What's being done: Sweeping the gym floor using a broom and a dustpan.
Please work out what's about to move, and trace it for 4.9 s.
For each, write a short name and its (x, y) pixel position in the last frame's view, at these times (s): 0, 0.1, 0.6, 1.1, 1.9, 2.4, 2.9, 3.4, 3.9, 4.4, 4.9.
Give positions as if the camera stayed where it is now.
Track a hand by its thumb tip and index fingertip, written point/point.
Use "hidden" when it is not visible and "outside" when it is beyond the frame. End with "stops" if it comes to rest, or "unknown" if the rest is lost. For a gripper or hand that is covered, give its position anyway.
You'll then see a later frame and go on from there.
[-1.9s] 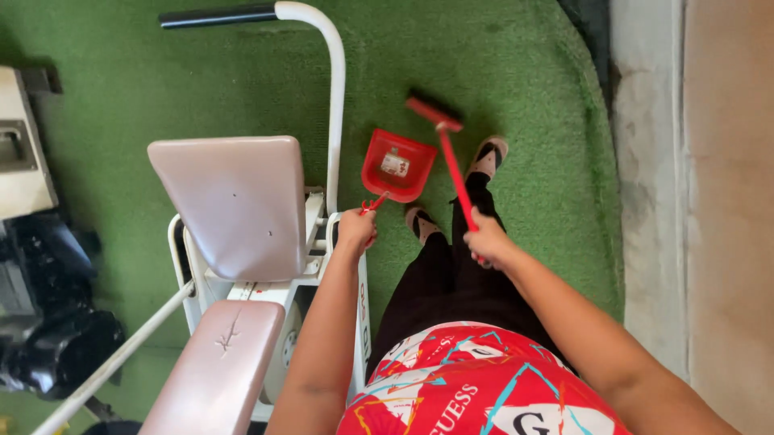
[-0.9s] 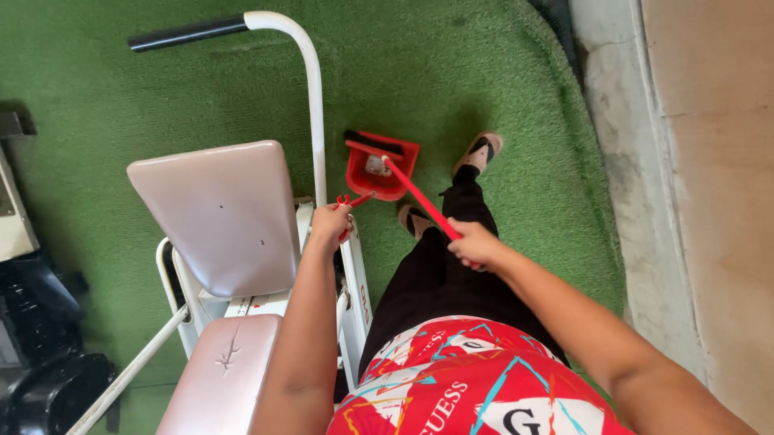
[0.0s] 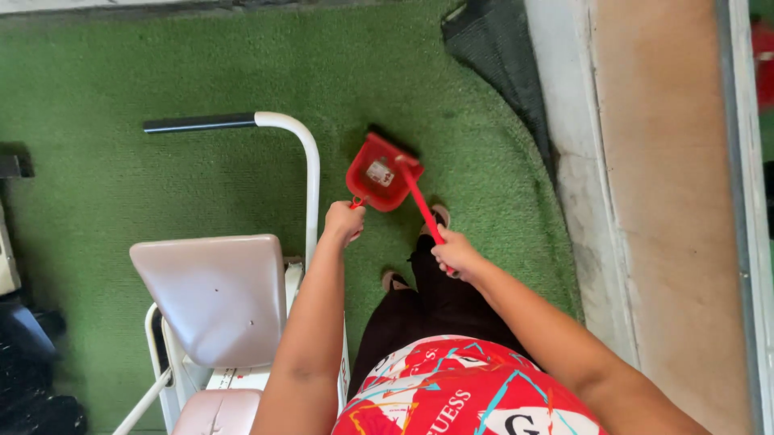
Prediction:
red long-handled dustpan: (381, 175) (380, 168) (392, 57) outside outside outside outside outside outside outside outside
red broom with black bristles: (412, 187) (402, 186) (441, 101) (493, 19) outside outside (456, 65) (371, 1) (412, 82) outside outside
left hand: (361, 209)/(362, 213) (359, 195)/(360, 201) (349, 112)/(348, 113) (351, 3)/(348, 13) outside outside outside outside outside outside outside
right hand: (434, 251)/(436, 225) (440, 249)/(437, 225) (447, 176)/(464, 151) (465, 90)/(473, 82) outside (407, 21)/(428, 16) (410, 76)/(418, 78) (293, 21)/(326, 40) (361, 70)/(363, 74) (276, 4)/(313, 20) outside

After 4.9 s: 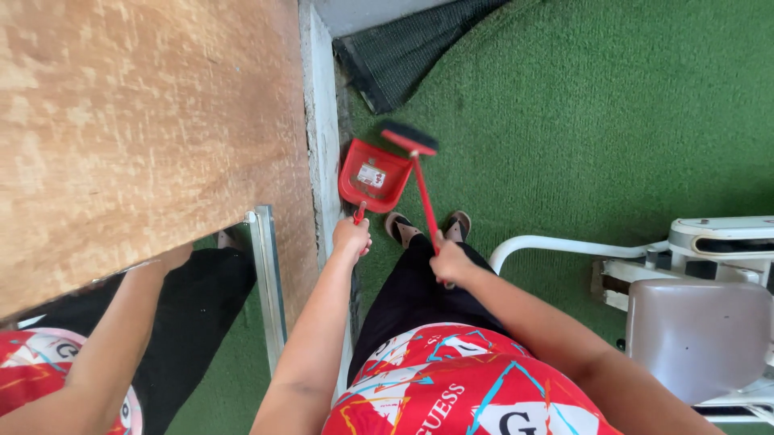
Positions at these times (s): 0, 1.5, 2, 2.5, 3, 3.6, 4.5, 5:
red long-handled dustpan: (374, 178) (370, 178) (375, 178) (385, 184) (388, 202) (399, 229) (413, 270) (428, 285)
red broom with black bristles: (423, 187) (413, 180) (508, 136) (427, 203) (514, 184) (530, 210) (508, 257) (464, 330)
left hand: (366, 218)/(368, 224) (363, 216)/(365, 222) (364, 218)/(366, 222) (366, 225)/(366, 226) (361, 272)/(360, 265) (357, 282)/(358, 274) (373, 295)/(373, 296) (400, 310)/(398, 317)
right hand: (438, 260)/(438, 229) (441, 249)/(440, 217) (527, 195)/(534, 172) (450, 263)/(449, 232) (577, 232)/(566, 206) (516, 255)/(521, 244) (488, 313)/(502, 292) (479, 399)/(483, 366)

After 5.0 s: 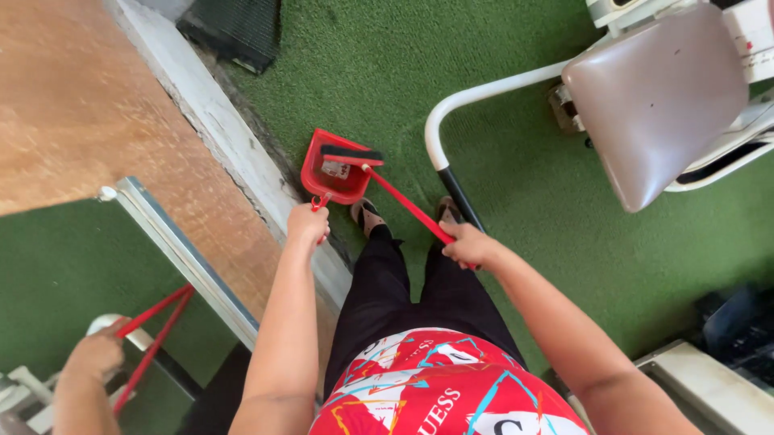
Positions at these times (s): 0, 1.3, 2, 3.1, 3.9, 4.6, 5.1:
red long-handled dustpan: (336, 170) (397, 285) (422, 342) (371, 306) (375, 309) (387, 324) (422, 357)
red broom with black bristles: (398, 196) (432, 266) (442, 292) (311, 175) (360, 235) (402, 296) (370, 270)
left hand: (323, 210)/(324, 217) (406, 325)/(411, 327) (449, 373)/(452, 371) (407, 325)/(414, 324) (409, 317)/(416, 314) (418, 323)/(423, 318) (492, 374)/(482, 366)
right hand: (445, 252)/(439, 222) (496, 303)/(473, 278) (488, 323)/(470, 295) (349, 183)/(344, 178) (412, 213)/(392, 205) (453, 274)/(424, 265) (396, 246)/(384, 239)

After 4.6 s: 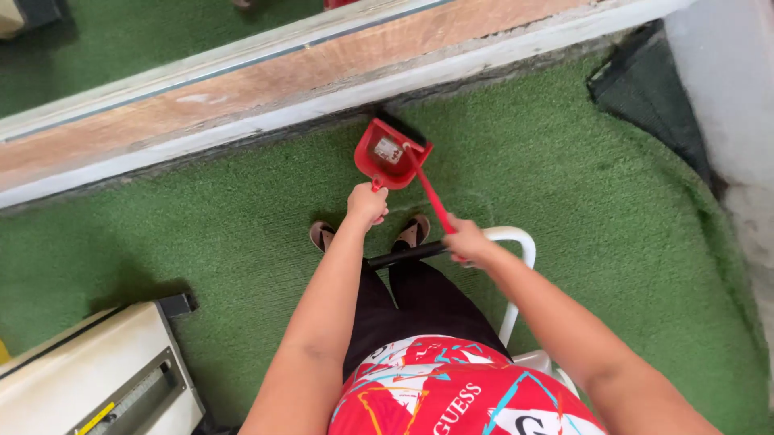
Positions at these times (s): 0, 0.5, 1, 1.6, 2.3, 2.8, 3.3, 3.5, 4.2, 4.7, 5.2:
red long-handled dustpan: (391, 153) (343, 182) (274, 250) (253, 280) (251, 301) (251, 329) (267, 333) (270, 333) (278, 357) (256, 365) (257, 367)
red broom with black bristles: (423, 180) (472, 157) (351, 238) (357, 236) (291, 319) (349, 268) (320, 338) (336, 306) (367, 361) (332, 367) (341, 395)
left hand: (385, 189)/(386, 194) (308, 254)/(313, 244) (275, 294)/(274, 292) (237, 329)/(240, 327) (233, 345)/(236, 343) (237, 376)/(240, 367) (259, 375)/(260, 368) (268, 378)/(267, 371) (226, 415)/(230, 398) (228, 403)/(230, 393) (229, 396)/(232, 389)
right hand: (447, 241)/(449, 211) (501, 193)/(502, 181) (359, 296)/(359, 279) (379, 280)/(380, 267) (325, 364)/(324, 338) (352, 303)/(354, 301) (362, 393)/(364, 356) (358, 364)/(364, 331) (379, 430)/(388, 400) (313, 422)/(328, 399) outside/(356, 434)

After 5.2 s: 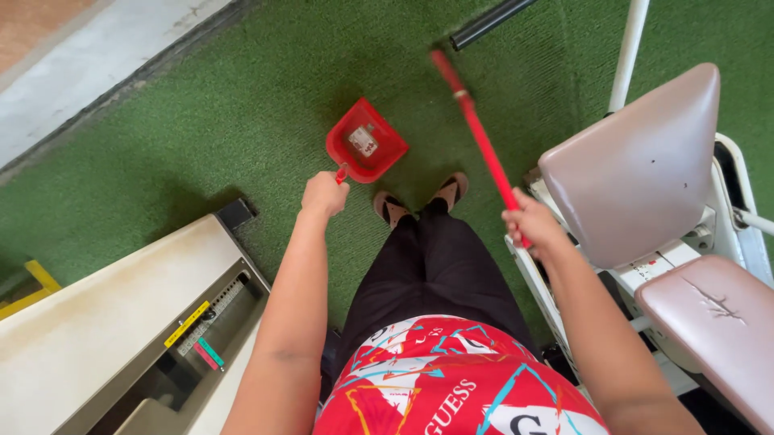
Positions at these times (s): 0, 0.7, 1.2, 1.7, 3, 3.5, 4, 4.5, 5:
red long-handled dustpan: (365, 144) (365, 149) (371, 154) (371, 157) (283, 205) (271, 212) (249, 168) (228, 115) (230, 109)
red broom with black bristles: (481, 139) (422, 192) (524, 125) (429, 192) (381, 65) (324, 217) (331, 33) (293, 63) outside
left hand: (343, 185)/(341, 185) (346, 186)/(344, 184) (353, 197)/(350, 191) (357, 192)/(353, 188) (277, 260)/(277, 250) (272, 260)/(275, 253) (256, 232)/(255, 223) (250, 168)/(254, 165) (244, 159)/(249, 157)
right hand: (503, 220)/(510, 188) (476, 263)/(472, 228) (507, 171)/(515, 163) (476, 255)/(475, 225) (402, 124)/(408, 95) (380, 254)/(373, 225) (380, 68)/(374, 52) (344, 113)/(339, 101) (323, 7)/outside

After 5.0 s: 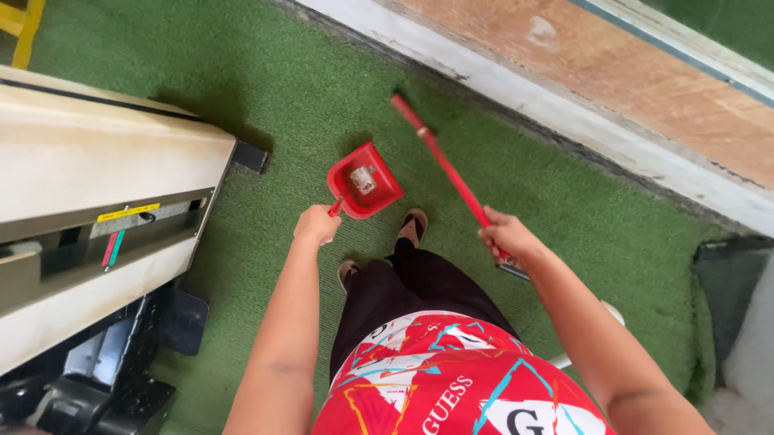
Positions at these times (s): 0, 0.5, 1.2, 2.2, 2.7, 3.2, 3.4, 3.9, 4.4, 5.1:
red long-handled dustpan: (364, 182) (354, 187) (341, 218) (302, 224) (300, 202) (295, 203) (296, 204) (294, 208) (295, 210) (285, 229)
red broom with black bristles: (447, 167) (412, 216) (423, 186) (350, 164) (352, 143) (310, 120) (282, 58) (338, 183) (271, 79) (303, 175)
left hand: (336, 219)/(338, 215) (338, 229)/(339, 226) (336, 255)/(336, 255) (312, 261)/(315, 257) (320, 234)/(322, 231) (315, 231)/(316, 229) (324, 234)/(323, 232) (320, 231)/(321, 233) (326, 234)/(327, 234) (310, 280)/(311, 276)
right hand: (480, 235)/(480, 207) (457, 261)/(452, 236) (434, 231)/(433, 219) (390, 192)/(394, 186) (390, 185)/(387, 177) (361, 103)/(353, 89) (324, 80)/(318, 60) (388, 182)/(376, 168) (315, 91)/(308, 70) (350, 157)/(342, 140)

